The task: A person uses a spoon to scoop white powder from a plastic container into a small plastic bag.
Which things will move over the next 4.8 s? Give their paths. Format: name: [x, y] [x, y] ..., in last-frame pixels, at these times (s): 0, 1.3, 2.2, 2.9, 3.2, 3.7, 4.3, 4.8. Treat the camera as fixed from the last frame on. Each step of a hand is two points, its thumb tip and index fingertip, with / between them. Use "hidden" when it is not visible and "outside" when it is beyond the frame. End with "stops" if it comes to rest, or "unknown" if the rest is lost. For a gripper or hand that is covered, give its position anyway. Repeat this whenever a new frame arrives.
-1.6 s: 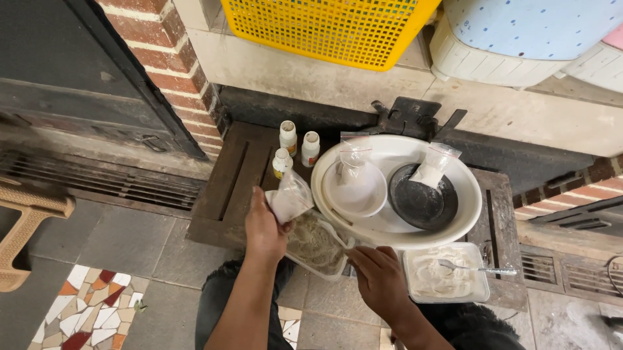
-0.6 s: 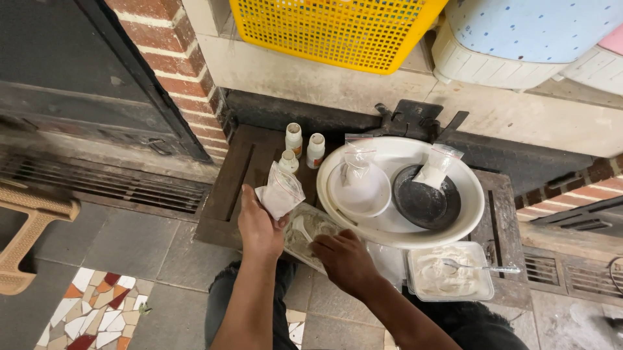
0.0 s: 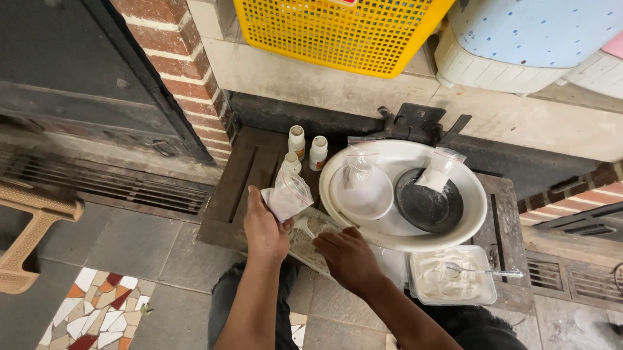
small clear plastic bag of powder: [288, 197] [296, 199] [304, 200] [303, 200] [303, 201] [304, 201] [310, 205] [333, 222]
white plastic spoon: [313, 236] [344, 249] [338, 249] [351, 243] [352, 242] [353, 240] [385, 228] [385, 228]
left hand: [251, 188]/[275, 201] [260, 188]/[279, 207] [269, 189]/[288, 208] [266, 190]/[287, 206] [266, 191]/[285, 208] [267, 190]/[286, 204] [275, 190]/[296, 204] [302, 196]/[307, 224]
right hand: [317, 250]/[314, 246] [361, 263]/[354, 255] [352, 262]/[347, 255] [362, 255]/[358, 248] [364, 252]/[360, 246] [372, 247]/[363, 244] [434, 243]/[422, 243] [418, 247]/[410, 242]

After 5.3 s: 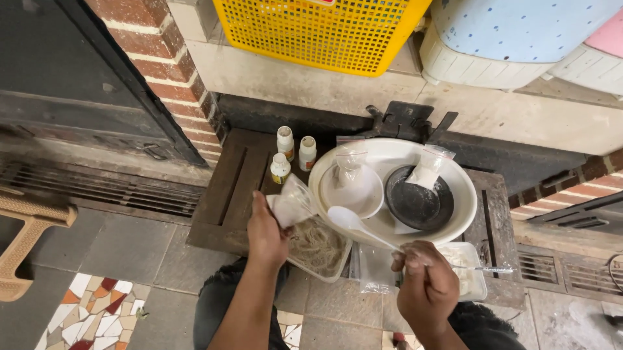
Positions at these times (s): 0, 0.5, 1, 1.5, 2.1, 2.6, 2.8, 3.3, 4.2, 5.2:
small clear plastic bag of powder: [293, 203] [287, 200] [287, 201] [288, 202] [309, 210] [321, 222] [320, 220] [322, 218] [281, 198] [283, 199]
white plastic spoon: [373, 235] [336, 243] [341, 241] [343, 240] [383, 225] [351, 238] [355, 238] [353, 236] [329, 242] [335, 248]
left hand: [257, 193]/[280, 204] [250, 191]/[274, 202] [250, 193]/[274, 202] [251, 191]/[270, 208] [270, 192]/[283, 220] [288, 197]/[306, 219] [286, 196]/[301, 220] [291, 197]/[309, 217] [247, 191]/[273, 205] [246, 191]/[280, 198]
right hand: [412, 258]/[405, 252] [352, 251]/[346, 247] [353, 250]/[351, 243] [362, 243]/[355, 244] [431, 233]/[417, 241] [375, 256]/[368, 252] [384, 253]/[374, 250] [387, 256]/[375, 256] [343, 257]/[336, 255] [348, 259]/[343, 254]

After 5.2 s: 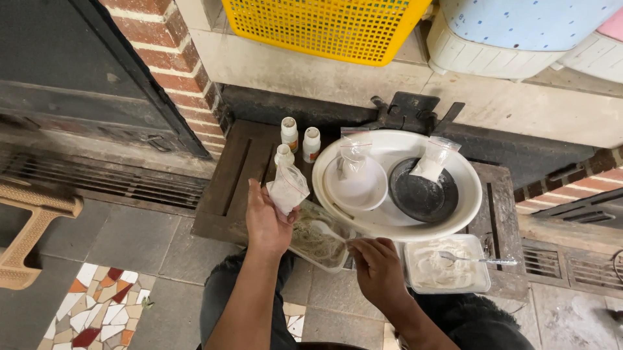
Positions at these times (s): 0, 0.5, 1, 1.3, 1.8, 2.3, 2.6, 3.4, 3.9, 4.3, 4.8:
small clear plastic bag of powder: [288, 189] [286, 189] [290, 189] [296, 192] [299, 195] [297, 197] [298, 194] [323, 210] [311, 201] [311, 197] [325, 202]
white plastic spoon: [340, 238] [328, 239] [347, 238] [348, 242] [351, 238] [356, 235] [363, 230] [390, 223] [379, 233] [335, 242] [336, 249]
left hand: [251, 181]/[285, 188] [250, 180]/[283, 190] [254, 182]/[285, 178] [258, 182]/[288, 187] [262, 180]/[288, 197] [259, 182]/[283, 197] [260, 179]/[284, 195] [286, 182]/[308, 201] [274, 185]/[298, 195] [278, 186]/[303, 190] [291, 188]/[315, 192]
right hand: [352, 249]/[347, 244] [341, 253]/[336, 247] [359, 249]/[355, 248] [356, 251]/[353, 247] [360, 247]/[356, 241] [374, 239]/[368, 237] [390, 234]/[382, 231] [424, 235]/[411, 238] [413, 257]/[407, 251] [344, 256]/[339, 249] [343, 205]/[345, 203]

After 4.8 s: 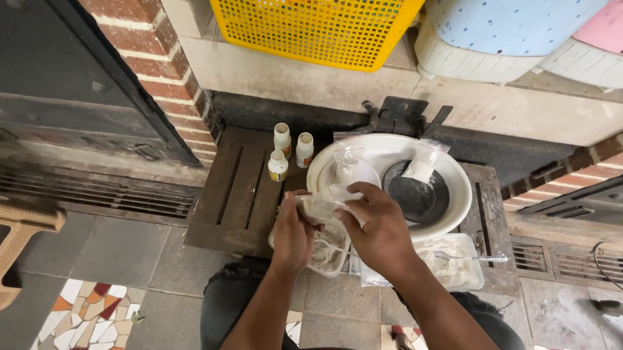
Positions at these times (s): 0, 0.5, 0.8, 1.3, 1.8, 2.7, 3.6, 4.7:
small clear plastic bag of powder: [320, 207] [330, 202] [335, 206] [348, 208] [347, 211] [311, 212] [288, 205] [291, 207]
white plastic spoon: [337, 249] [337, 249] [337, 249] [337, 249] [337, 249] [337, 249] [334, 225] [341, 229]
left hand: [285, 194]/[310, 198] [301, 192]/[326, 192] [306, 196]/[328, 194] [302, 199]/[327, 204] [310, 199]/[347, 207] [295, 191]/[312, 199] [271, 189]/[295, 194] [272, 193]/[287, 195]
right hand: [339, 209]/[340, 207] [335, 199]/[337, 197] [336, 190]/[338, 201] [359, 195]/[353, 202] [352, 207]/[350, 210] [353, 272]/[357, 234] [344, 248]/[338, 241] [351, 244]/[347, 238]

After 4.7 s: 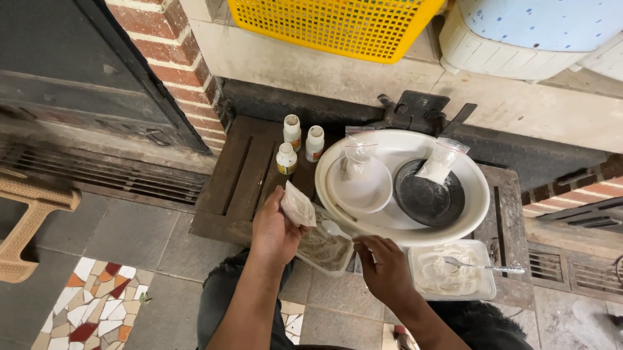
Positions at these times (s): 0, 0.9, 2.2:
right hand: [358, 247]/[353, 241] [360, 246]/[356, 239] [376, 235]/[370, 234]

